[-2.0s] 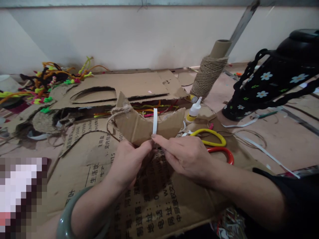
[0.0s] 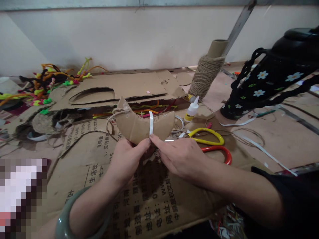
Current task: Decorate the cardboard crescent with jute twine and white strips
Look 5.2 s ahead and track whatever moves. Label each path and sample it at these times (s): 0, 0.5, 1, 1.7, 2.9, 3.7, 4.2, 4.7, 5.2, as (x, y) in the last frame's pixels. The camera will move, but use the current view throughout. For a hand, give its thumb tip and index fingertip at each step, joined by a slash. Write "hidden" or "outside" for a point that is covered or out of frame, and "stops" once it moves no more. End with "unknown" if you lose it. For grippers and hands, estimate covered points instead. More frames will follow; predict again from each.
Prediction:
cardboard crescent with twine and white strip: (145, 129) (147, 128) (147, 130) (146, 131) (147, 133) (147, 132) (149, 131) (152, 132) (152, 132)
right hand: (162, 149)/(152, 136) (163, 142)/(154, 137) (161, 143)/(159, 141) (161, 142)/(161, 141) (163, 142)/(164, 144) (163, 141)/(163, 143) (164, 144)/(161, 143) (163, 147)/(163, 149) (164, 145)/(163, 147)

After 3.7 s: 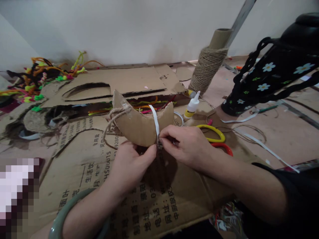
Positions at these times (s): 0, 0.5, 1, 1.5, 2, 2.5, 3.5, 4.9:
left hand: (159, 144)/(163, 143) (161, 147)/(165, 139) (161, 151)/(165, 150) (159, 149)/(163, 155) (161, 150)/(161, 155) (159, 150)/(163, 149) (159, 148)/(159, 157) (159, 147)/(158, 156)
right hand: (162, 138)/(161, 141) (162, 142)/(160, 141) (162, 145)/(161, 147) (163, 143)/(162, 145) (164, 141)/(163, 143) (161, 141)/(162, 142) (164, 144)/(164, 146) (161, 138)/(164, 140)

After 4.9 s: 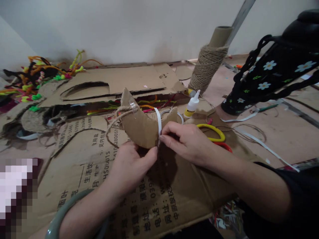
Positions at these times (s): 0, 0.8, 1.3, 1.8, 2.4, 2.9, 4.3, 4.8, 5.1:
left hand: (158, 147)/(157, 156) (157, 148)/(157, 155) (160, 148)/(162, 153) (161, 146)/(163, 148) (160, 147)/(159, 154) stops

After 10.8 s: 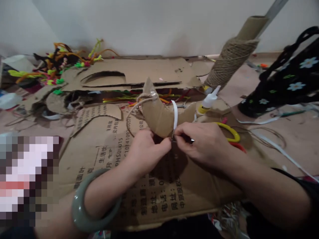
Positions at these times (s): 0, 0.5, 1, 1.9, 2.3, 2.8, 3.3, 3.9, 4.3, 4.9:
cardboard crescent with twine and white strip: (166, 119) (165, 120) (164, 119) (161, 118) (159, 116) (157, 113) (158, 113) (157, 114) (158, 113) (158, 132)
left hand: (172, 141)/(173, 145) (172, 140)/(176, 142) (173, 140)/(176, 140) (171, 134)/(174, 135) (170, 136)/(167, 141) (168, 130)/(167, 133) (170, 128)/(170, 128) (169, 125)/(170, 121) (167, 125)/(167, 126) (94, 194)/(102, 189)
right hand: (178, 135)/(178, 138) (179, 135)/(178, 138) (180, 134)/(178, 136) (177, 130)/(172, 132) (175, 137)/(166, 134) (183, 127)/(174, 126) (178, 118)/(182, 121) (175, 125)/(178, 122) (177, 123)/(182, 128) (179, 131)/(184, 142)

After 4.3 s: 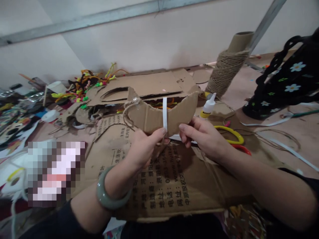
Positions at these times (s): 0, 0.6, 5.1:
cardboard crescent with twine and white strip: (160, 120) (163, 135) (141, 156)
white cable with yellow tie: (15, 174) (15, 174) (5, 180)
left hand: (168, 129)/(169, 130) (114, 182)/(120, 179) outside
right hand: (176, 127)/(181, 132) (179, 134)/(184, 144) (167, 171)/(172, 175)

